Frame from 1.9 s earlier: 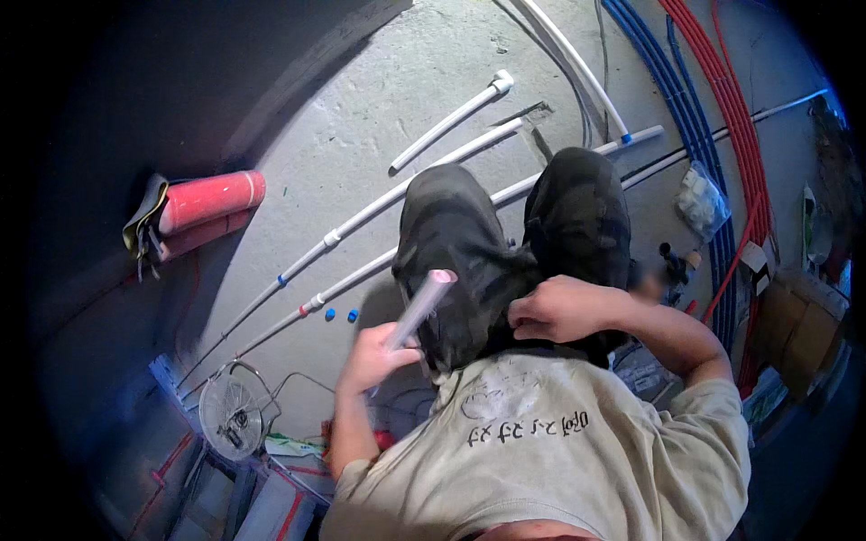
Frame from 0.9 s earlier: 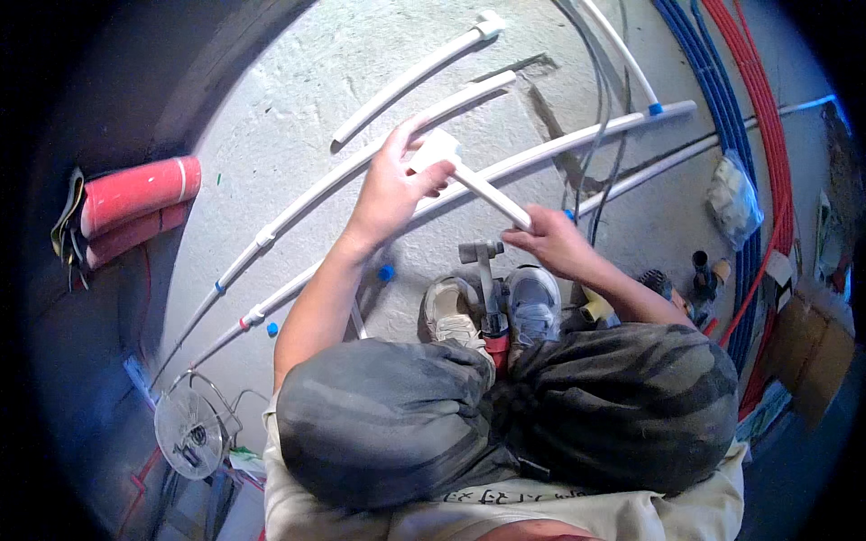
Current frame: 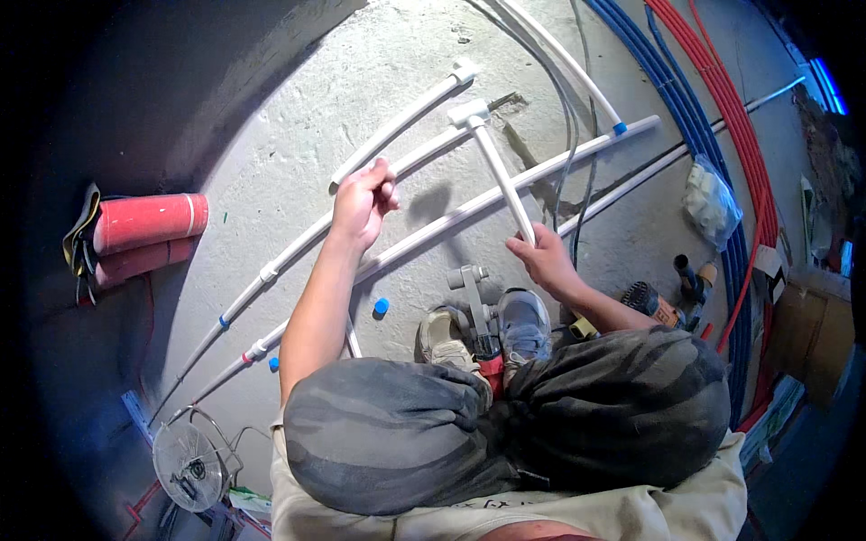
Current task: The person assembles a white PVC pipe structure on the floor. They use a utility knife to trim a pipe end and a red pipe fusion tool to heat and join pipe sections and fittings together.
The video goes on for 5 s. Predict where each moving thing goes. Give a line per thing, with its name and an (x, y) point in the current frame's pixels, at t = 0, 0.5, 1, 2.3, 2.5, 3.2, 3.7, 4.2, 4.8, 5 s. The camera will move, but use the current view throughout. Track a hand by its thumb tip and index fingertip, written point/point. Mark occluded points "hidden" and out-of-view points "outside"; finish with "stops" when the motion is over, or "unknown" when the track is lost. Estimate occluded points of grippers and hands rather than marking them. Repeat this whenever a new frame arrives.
short white pipe with tee fitting: (499, 170) (527, 161) (537, 156) (526, 160) (488, 169) (441, 191) (510, 224) (550, 236) (543, 228) (542, 222)
white pipe with blue cap: (571, 62) (571, 62) (571, 62) (571, 62) (571, 62) (571, 62) (571, 62) (613, 72) (654, 83) (654, 82)
grey power cable: (574, 128) (574, 128) (574, 128) (574, 128) (574, 128) (574, 128) (611, 152) (651, 142) (694, 136) (712, 154)
left hand: (381, 160)/(389, 176) (381, 188)/(383, 188) (396, 200)/(392, 199) (407, 198)/(404, 194) (403, 165)/(387, 146) (348, 153)/(362, 158) (445, 159)/(457, 179) (513, 156)/(514, 178) (496, 141)/(502, 161) (497, 142)/(502, 163)
right hand: (509, 242)/(517, 246) (524, 221)/(532, 228) (533, 218)/(540, 222) (526, 224)/(532, 226) (511, 237)/(516, 232) (567, 164)/(592, 158) (607, 164)/(626, 152) (642, 144)/(649, 142) (694, 135)/(698, 135) (712, 148)/(715, 150)

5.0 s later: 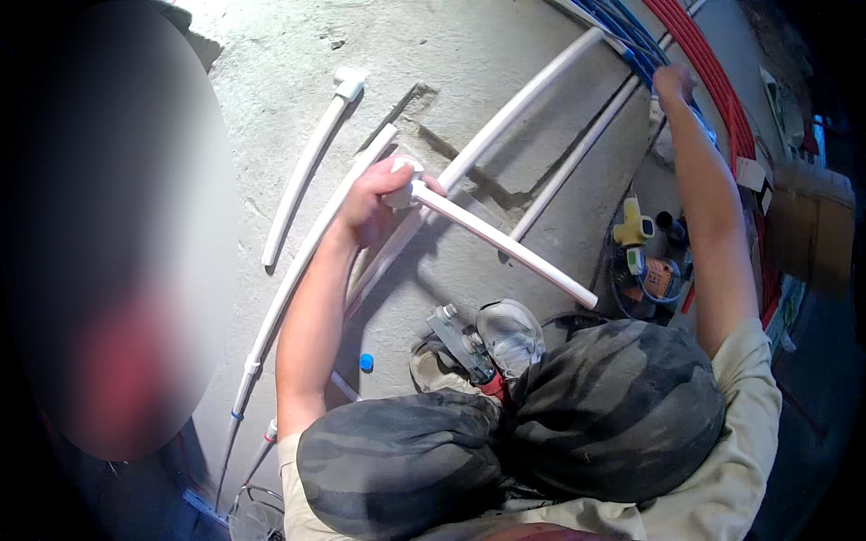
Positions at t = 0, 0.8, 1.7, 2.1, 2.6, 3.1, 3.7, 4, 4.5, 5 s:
short white pipe with tee fitting: (495, 238) (461, 161) (477, 126) (447, 141) (474, 150) (454, 148) (445, 147) (443, 147) (437, 158) (443, 152)
long white pipe with blue band: (290, 281) (290, 281) (290, 281) (290, 281) (290, 281) (290, 281) (290, 281) (283, 296) (281, 297) (268, 325)
long white pipe with red band: (405, 231) (405, 231) (395, 250) (401, 246) (405, 247) (411, 250) stops
left hand: (412, 164)/(428, 181) (420, 117)/(415, 129) (392, 259)/(387, 246) (404, 251)/(399, 238) (410, 253)/(400, 237) (413, 258)/(406, 243) (418, 250)/(405, 239) (373, 175)/(360, 158) (365, 169)/(359, 142) (384, 144)/(376, 130)
right hand: (665, 68)/(668, 68) (505, 211)/(505, 190) (518, 185)/(517, 178) (484, 183)/(487, 172) (509, 199)/(511, 184) (494, 194)/(496, 182) (477, 188)/(487, 183) stops

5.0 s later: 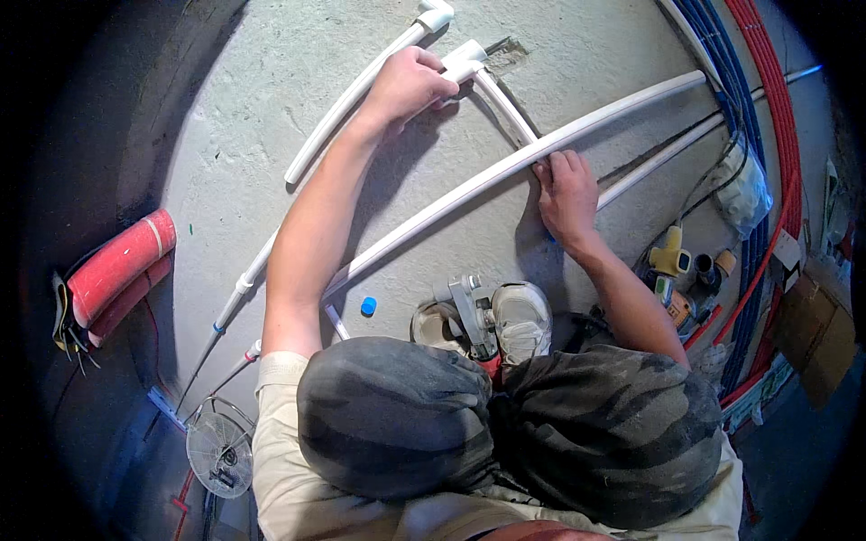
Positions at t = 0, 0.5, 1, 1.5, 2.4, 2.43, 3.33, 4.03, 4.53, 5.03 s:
short white pipe with tee fitting: (511, 115) (513, 116) (516, 115) (514, 119) (514, 122) (514, 121) (515, 127) stops
long white pipe with blue band: (273, 243) (275, 237) (273, 243) (276, 242) (273, 246) (284, 234) (289, 224) (252, 277) (269, 253) (278, 243)
left hand: (454, 87)/(448, 70) (453, 89)/(454, 75) (458, 94)/(466, 75) (457, 97)/(458, 74) (429, 120)/(437, 90) (426, 122)/(433, 91) (394, 126)/(389, 122) (449, 61)/(452, 52) stops
right hand: (539, 169)/(546, 167) (538, 172)/(546, 165) (539, 170)/(548, 163) (538, 174)/(547, 165) (542, 180)/(551, 162) (542, 180)/(551, 162) (539, 178)/(561, 160) stops

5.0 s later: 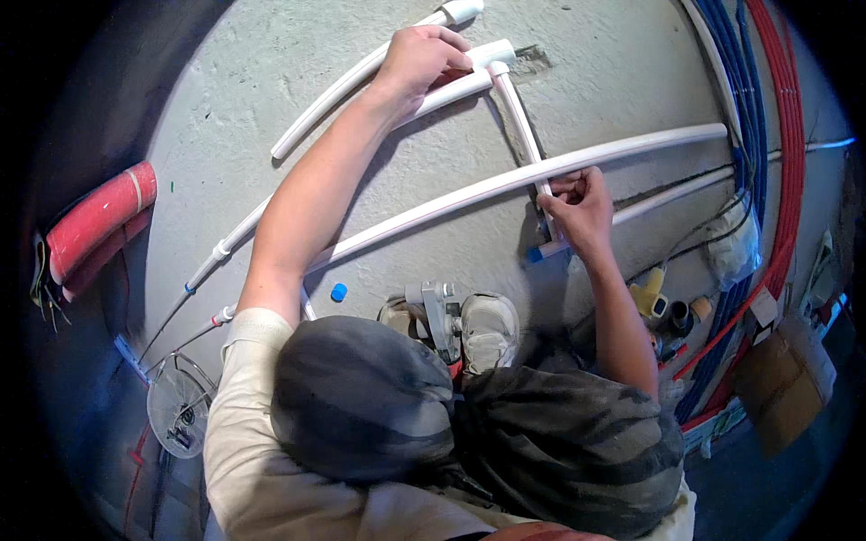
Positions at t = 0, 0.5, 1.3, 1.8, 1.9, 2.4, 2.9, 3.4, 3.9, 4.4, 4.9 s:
long white pipe with blue band: (257, 215) (262, 212) (399, 100) (390, 108) (387, 111) (253, 219) (280, 198) (286, 189) (276, 199) (272, 201) (266, 207)
left hand: (470, 60)/(472, 51) (485, 59)/(477, 57) (471, 54)/(469, 57) (471, 54)/(470, 56) (471, 52)/(469, 55) (466, 59)/(462, 59) (468, 102)/(462, 89) (464, 104)/(463, 88) (462, 91)/(465, 69) (470, 72)/(467, 51) (475, 60)/(469, 50)
right hand: (542, 197)/(563, 182) (545, 198)/(565, 180) (569, 210)/(564, 203) (550, 229)/(562, 233) (549, 227)/(560, 231) (555, 226)/(565, 225) (554, 227)/(567, 226) (551, 225)/(563, 225) (553, 226)/(566, 225) (554, 225)/(567, 223) (556, 191)/(571, 191)

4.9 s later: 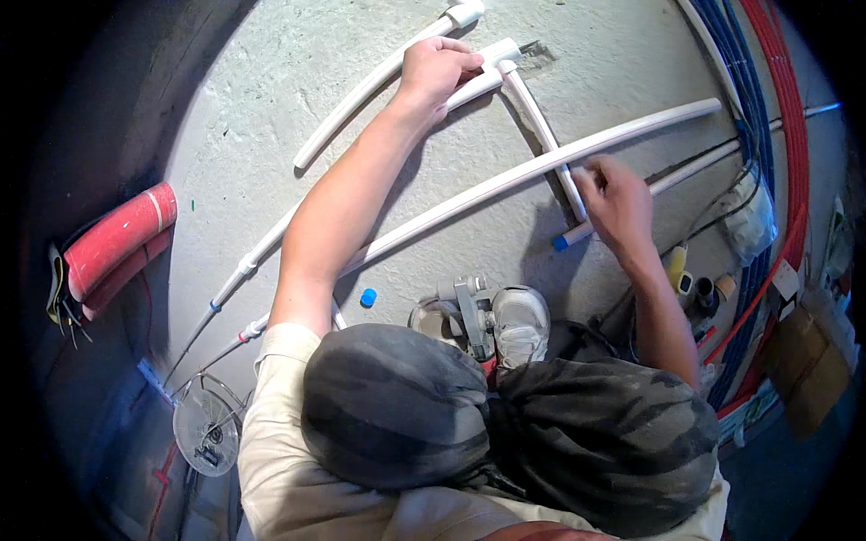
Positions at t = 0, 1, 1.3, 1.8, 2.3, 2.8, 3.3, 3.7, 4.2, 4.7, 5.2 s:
short white pipe with tee fitting: (544, 134) (640, 186) (587, 324) (564, 339) stops
long white pipe with blue band: (290, 219) (400, 123) (387, 143) (331, 175) (239, 300) (428, 197) (428, 197) (428, 197) (428, 197) (428, 197) (321, 216)
black pipe cutter: (591, 337) (591, 337) (591, 337) (591, 337) (591, 337) (591, 337) (591, 337) (591, 337) (591, 337) (584, 334) (581, 294)
left hand: (482, 61)/(475, 52) (438, 128)/(429, 110) (414, 128)/(396, 126) (341, 150)/(332, 139) (248, 269)/(249, 273) (364, 371)/(351, 367) (270, 102)/(264, 82) (529, 46)/(546, 29) (421, 89)/(430, 50) (400, 142)/(404, 109) (440, 119)/(428, 94)
right hand: (573, 179)/(588, 179) (615, 174)/(612, 173) (574, 322)/(582, 319) (585, 402)/(588, 399) (663, 317)/(663, 301) (604, 251)/(604, 243) (622, 412)/(622, 411) (525, 424)/(527, 423) (569, 332)/(585, 316) (568, 345)/(580, 328) (659, 399)/(669, 389)

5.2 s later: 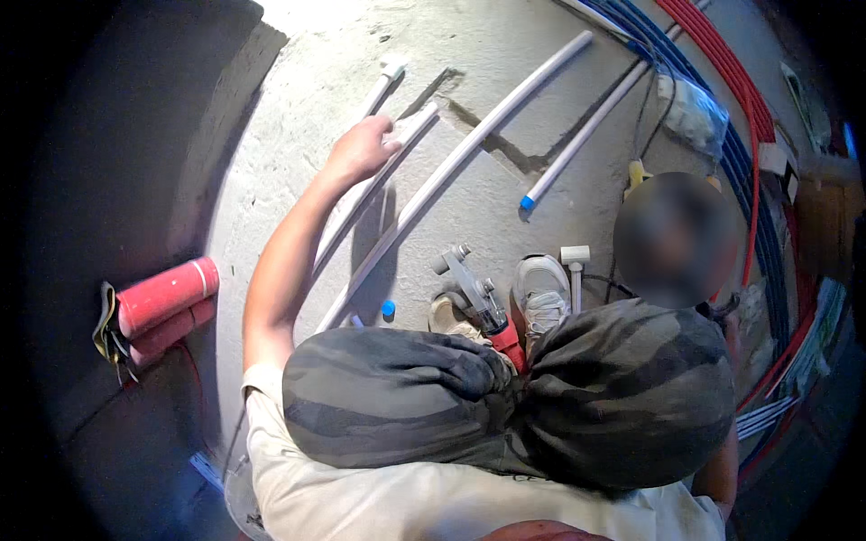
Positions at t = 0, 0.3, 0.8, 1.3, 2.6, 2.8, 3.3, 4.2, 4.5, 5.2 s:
long white pipe with blue band: (332, 235) (303, 273) (306, 232) (309, 234) (308, 234) (298, 246) (306, 229) (309, 221) (308, 221) (321, 215)
black pipe cutter: (568, 245) (540, 205) (477, 127) (451, 118) (445, 112) (450, 114) (454, 116) (450, 114) (445, 110) (452, 116)
left hand: (400, 145)/(389, 133) (426, 135)/(418, 125) (427, 111)/(422, 112) (428, 109)/(424, 110) (419, 103)/(423, 113) (425, 103)/(421, 111) (423, 101)/(422, 111) (423, 103)/(415, 113) (422, 104)/(413, 111) (427, 110)/(419, 117)
right hand: (708, 334)/(715, 321) (656, 299)/(658, 285) (493, 172)/(490, 135) (468, 153)/(464, 131) (457, 146)/(469, 138) (455, 144)/(471, 132) (456, 150)/(470, 135) (455, 149)/(475, 142) (444, 138)/(475, 146) (445, 148)/(492, 156)

